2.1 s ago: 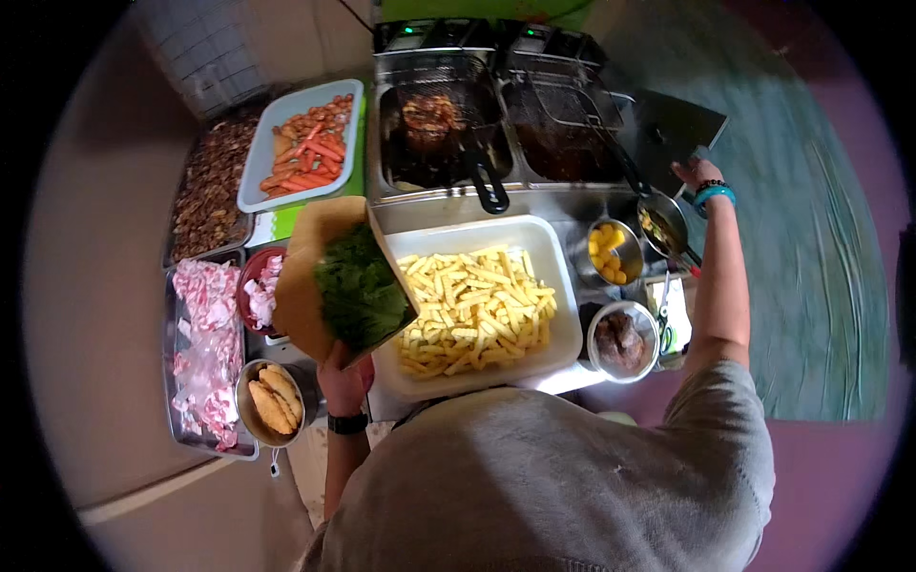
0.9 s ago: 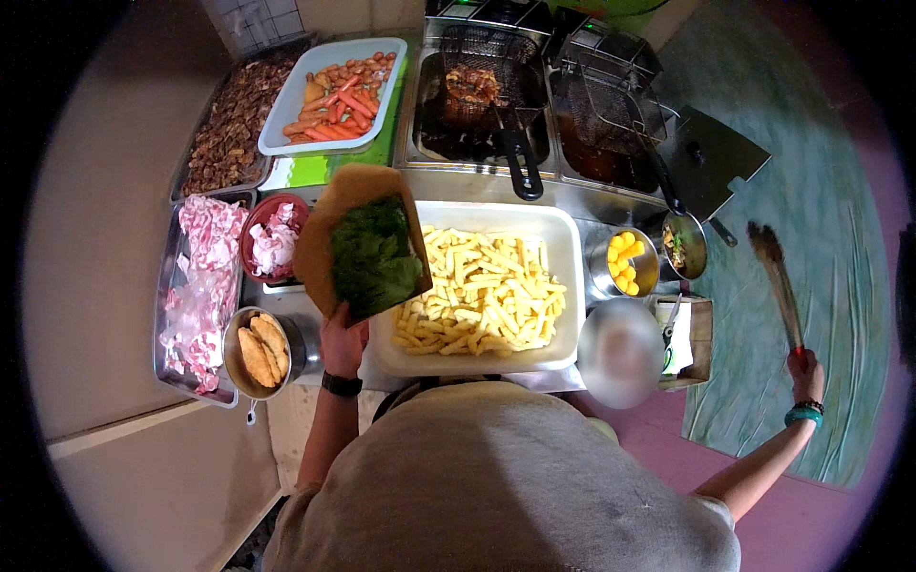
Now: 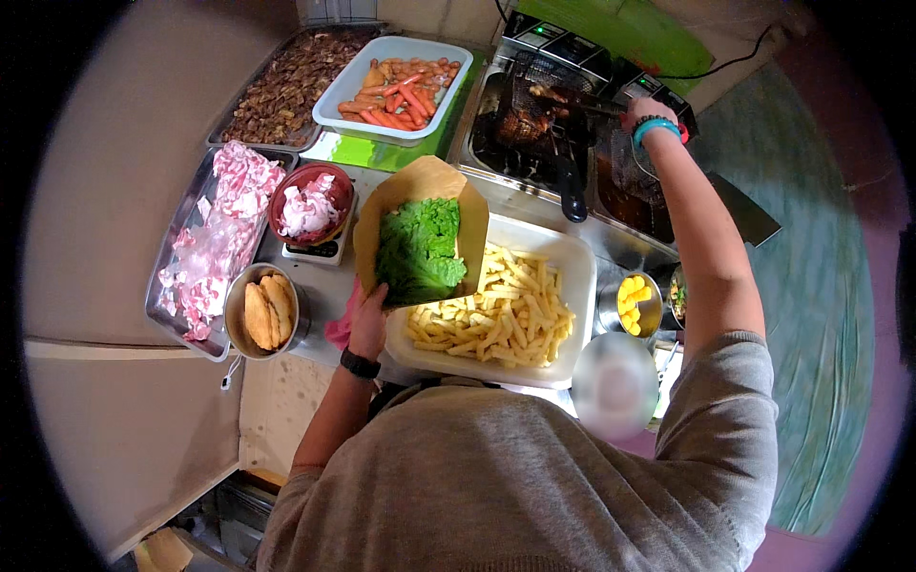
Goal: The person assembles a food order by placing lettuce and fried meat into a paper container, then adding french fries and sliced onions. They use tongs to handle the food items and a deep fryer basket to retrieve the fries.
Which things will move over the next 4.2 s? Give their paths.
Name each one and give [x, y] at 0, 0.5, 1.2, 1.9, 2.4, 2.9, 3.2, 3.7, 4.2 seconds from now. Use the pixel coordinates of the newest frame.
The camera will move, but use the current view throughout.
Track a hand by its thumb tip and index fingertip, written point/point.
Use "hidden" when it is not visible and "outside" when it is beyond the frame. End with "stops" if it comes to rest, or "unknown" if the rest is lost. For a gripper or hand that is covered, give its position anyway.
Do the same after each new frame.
brown paper takeout box with lettuce: [422, 237] [433, 226] [443, 221] [431, 220] [434, 223] [430, 224] [422, 226] [429, 229] [420, 228]
metal tongs with red handle: [590, 104] [589, 114] [590, 129] [591, 123] [599, 119] [587, 108] [595, 120] [595, 106] [610, 100]
dark crispy piece of fried meat: [530, 117] [538, 105] [479, 100] [419, 235] [419, 239] [416, 245] [411, 246] stops
golden glossy piece of fried meat: [515, 130] [515, 130] [515, 130] [515, 130] [515, 130] [515, 130] [515, 130] [529, 129] [542, 112]
left hand: [393, 294]/[386, 280] [393, 270]/[390, 247] [387, 252]/[393, 239] [370, 261]/[383, 252] [385, 268]/[380, 250] [384, 282]/[375, 253] [386, 282]/[374, 256] [383, 280]/[376, 261] [375, 276]/[379, 266]
right hand: [628, 116]/[633, 111] [640, 124]/[641, 123] [685, 165]/[678, 138] [676, 151]/[660, 99] [666, 128]/[647, 94] [646, 116]/[629, 85] [657, 136]/[643, 108] [650, 104]/[629, 80] [665, 105]/[643, 71]

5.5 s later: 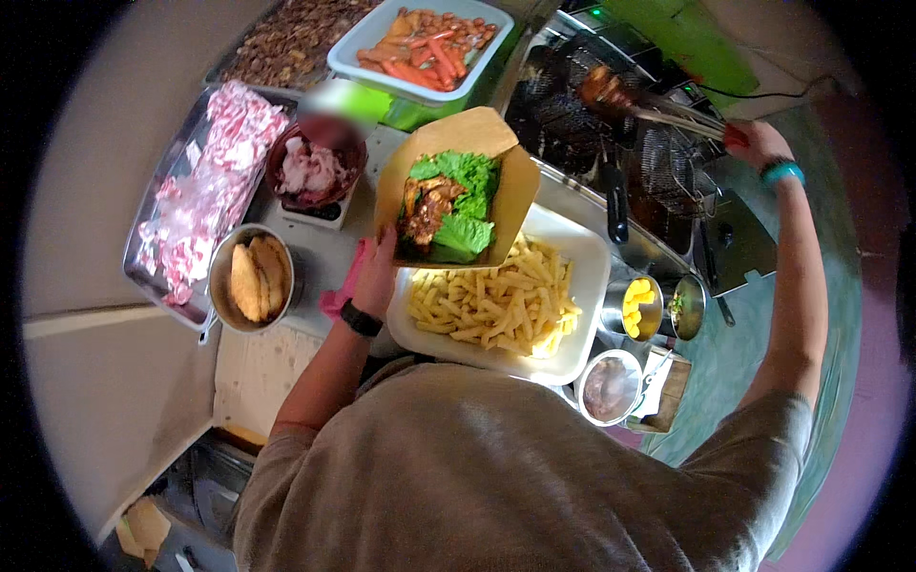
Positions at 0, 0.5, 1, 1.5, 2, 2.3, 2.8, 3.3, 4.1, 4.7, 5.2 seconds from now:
brown paper takeout box with lettuce: [455, 193] [431, 205] [423, 234] [444, 243] [475, 293] [475, 293] [478, 288] [500, 313] [469, 368] [244, 568] outside
metal tongs with red handle: [676, 114] [591, 228] [612, 238] [716, 180] [697, 195] [701, 202] stops
dark crispy piece of fried meat: [429, 207] [422, 212] [415, 220] [414, 223] [395, 240] [394, 243] [418, 251] [437, 265] [436, 299] hidden hidden
golden glossy piece of fried meat: [605, 92] [478, 156] [462, 201] [458, 203] [434, 210] [432, 213] [462, 223] [480, 241] [480, 258] [262, 291] [202, 532]
handful of french fries: hidden hidden hidden hidden hidden hidden [542, 305] [623, 296] [455, 383] outside outside
left hand: [404, 249]/[397, 216] [395, 234]/[397, 223] [397, 247]/[390, 228] [396, 259]/[387, 238] [370, 261]/[382, 241] [373, 259]/[388, 244] [399, 262]/[399, 241] [419, 275]/[421, 250] [404, 280]/[420, 260] [230, 450]/[229, 416] outside/[229, 568]
right hand: [733, 148]/[729, 123] [670, 309]/[656, 287] [692, 332]/[708, 280] [751, 275]/[757, 263] [711, 188]/[726, 197] [535, 316]/[543, 265] [533, 308]/[537, 278] [608, 293]/[628, 258] [539, 257]/[538, 239] [462, 247]/[448, 222] [414, 248]/[409, 226]

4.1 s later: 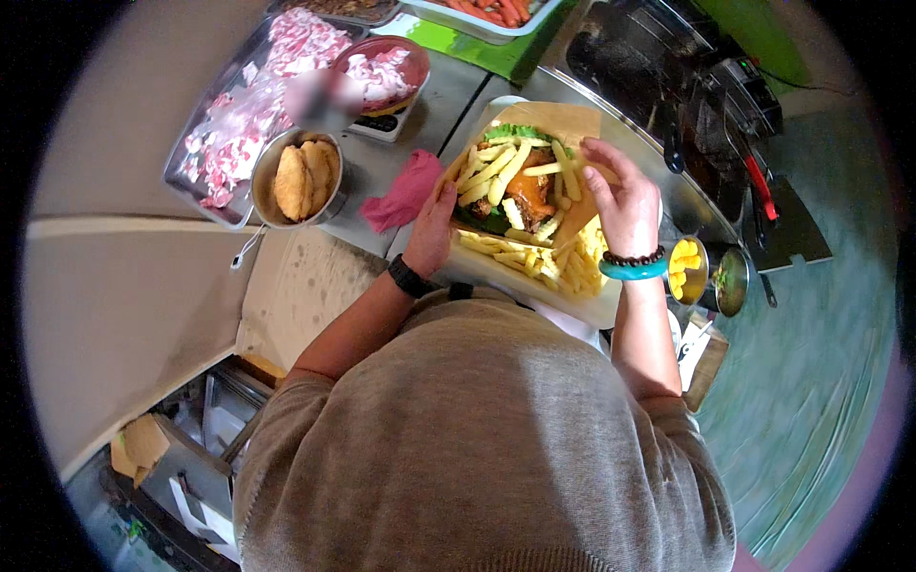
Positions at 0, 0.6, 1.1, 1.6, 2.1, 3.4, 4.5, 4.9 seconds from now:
brown paper takeout box with lettuce: [527, 177] [210, 458] [196, 509] [201, 508] [181, 504] hidden hidden hidden
metal tongs with red handle: [744, 154] [744, 154] [744, 154] [744, 154] [744, 154] [744, 154] [746, 153] [758, 136]
golden glossy piece of fried meat: [530, 192] [268, 271] [197, 481] hidden hidden hidden hidden hidden
handful of french fries: [512, 169] [208, 475] [201, 512] [203, 511] [188, 509] hidden hidden hidden
red and yellow bowl: [381, 76] [381, 76] [381, 76] [381, 76] [425, 53] [703, 27] [388, 61] [377, 71]
portion of thin meat slices: [376, 77] [376, 77] [376, 77] [376, 77] [428, 50] [671, 58] [622, 77] [622, 77]
wire fryer basket with black handle: [635, 60] [635, 60] [635, 60] [635, 60] [635, 60] [682, 60] [627, 65] [627, 65]
left hand: [453, 180]/[471, 168] [239, 350]/[246, 317] [227, 511]/[221, 497] [214, 518]/[220, 506] [225, 340]/[227, 321] [652, 15]/[687, 1] [365, 91]/[363, 87] [370, 143]/[368, 132]
right hand: [593, 168]/[593, 151] [517, 142]/[504, 120] [467, 148]/[464, 130] [427, 163]/[442, 154] [457, 65]/[452, 66] [657, 127]/[656, 121] [743, 190]/[755, 189] [767, 181]/[772, 181]

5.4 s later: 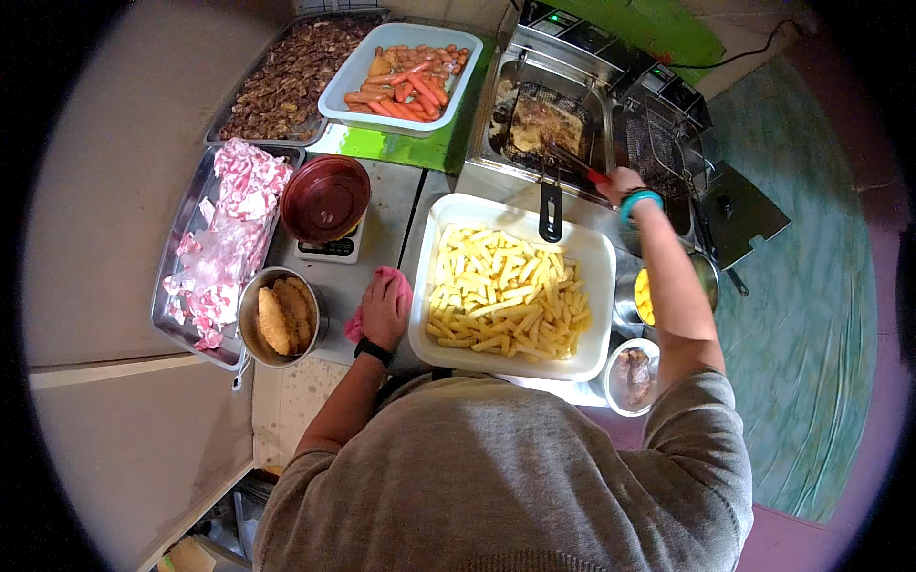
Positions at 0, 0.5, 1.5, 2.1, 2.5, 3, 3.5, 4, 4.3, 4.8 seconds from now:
metal tongs with red handle: [575, 162] [582, 160] [589, 149] [595, 142] [591, 150] [578, 146] [591, 147] [589, 154] [602, 134] [611, 137]
left hand: [402, 296]/[396, 278] [406, 300]/[401, 282] [408, 301]/[402, 282] [406, 302]/[401, 282] [407, 302]/[402, 283] [408, 300]/[402, 282] [400, 292]/[395, 272] [553, 192]/[556, 202] [534, 223]/[542, 222] [524, 236]/[532, 233]
right hand: [599, 186]/[610, 182] [609, 181]/[616, 177] [612, 170]/[622, 170] [616, 168]/[628, 170] [635, 173]/[637, 169] [591, 168]/[606, 166] [636, 176]/[639, 177] [634, 186]/[638, 192] [627, 176]/[633, 180] [649, 175]/[658, 167]

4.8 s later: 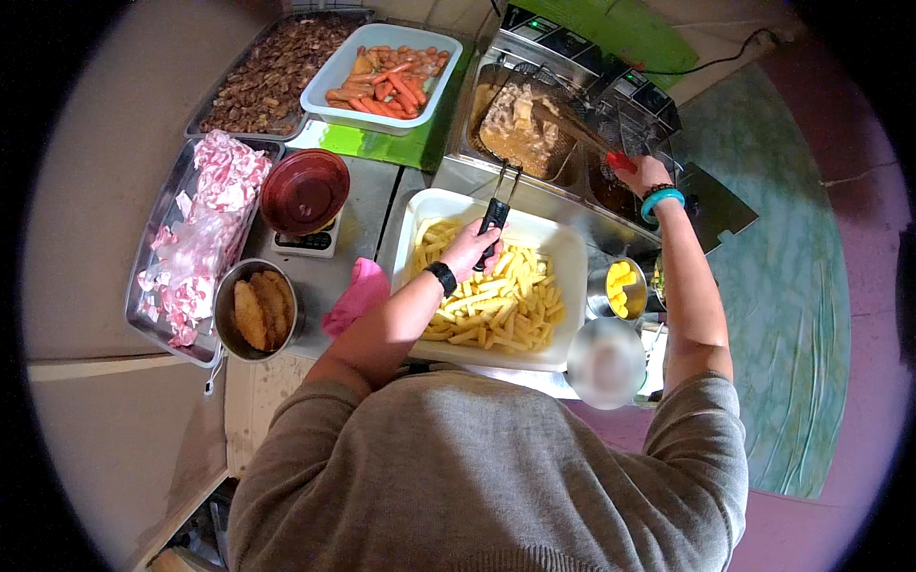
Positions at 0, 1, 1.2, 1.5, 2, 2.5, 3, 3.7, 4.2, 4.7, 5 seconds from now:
metal tongs with red handle: [584, 137] [557, 168] [581, 137] [557, 144] [581, 135] [562, 135] [563, 159] [561, 145] stops
left hand: [500, 230]/[507, 228] [498, 233]/[505, 229] [497, 230]/[505, 227] [497, 231]/[505, 228] [501, 228]/[509, 226] [509, 225]/[514, 223] [495, 218]/[506, 222] [385, 298]/[379, 273] stops
right hand: [620, 173]/[629, 166] [597, 186]/[603, 176] [609, 170]/[615, 159] [596, 175]/[603, 167] [602, 168]/[611, 163] [600, 171]/[606, 163] [584, 181]/[601, 180] [582, 166]/[592, 163] [596, 165]/[604, 165] [591, 165]/[593, 163] [585, 165]/[594, 164]

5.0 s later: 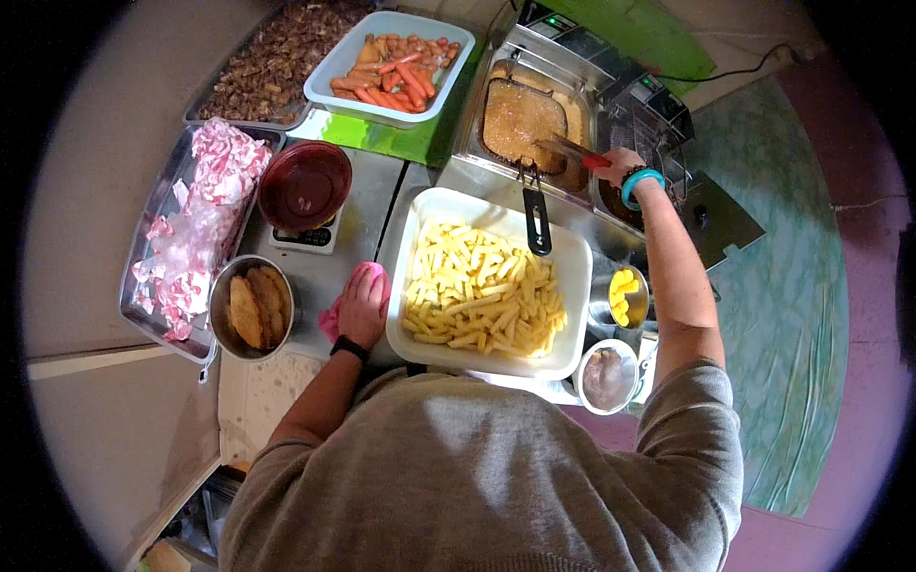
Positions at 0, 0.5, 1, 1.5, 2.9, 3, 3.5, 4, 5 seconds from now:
metal tongs with red handle: [572, 150] [583, 142] [589, 136] [592, 141] [598, 130] [605, 130] [625, 150] [607, 153] [583, 187]
right hand: [595, 170]/[604, 168] [614, 170]/[617, 167] [626, 177]/[633, 163] [641, 187]/[647, 168] [636, 160]/[644, 141] [644, 165]/[650, 143] [657, 185]/[661, 157] [650, 207]/[656, 179] [604, 240]/[618, 222]

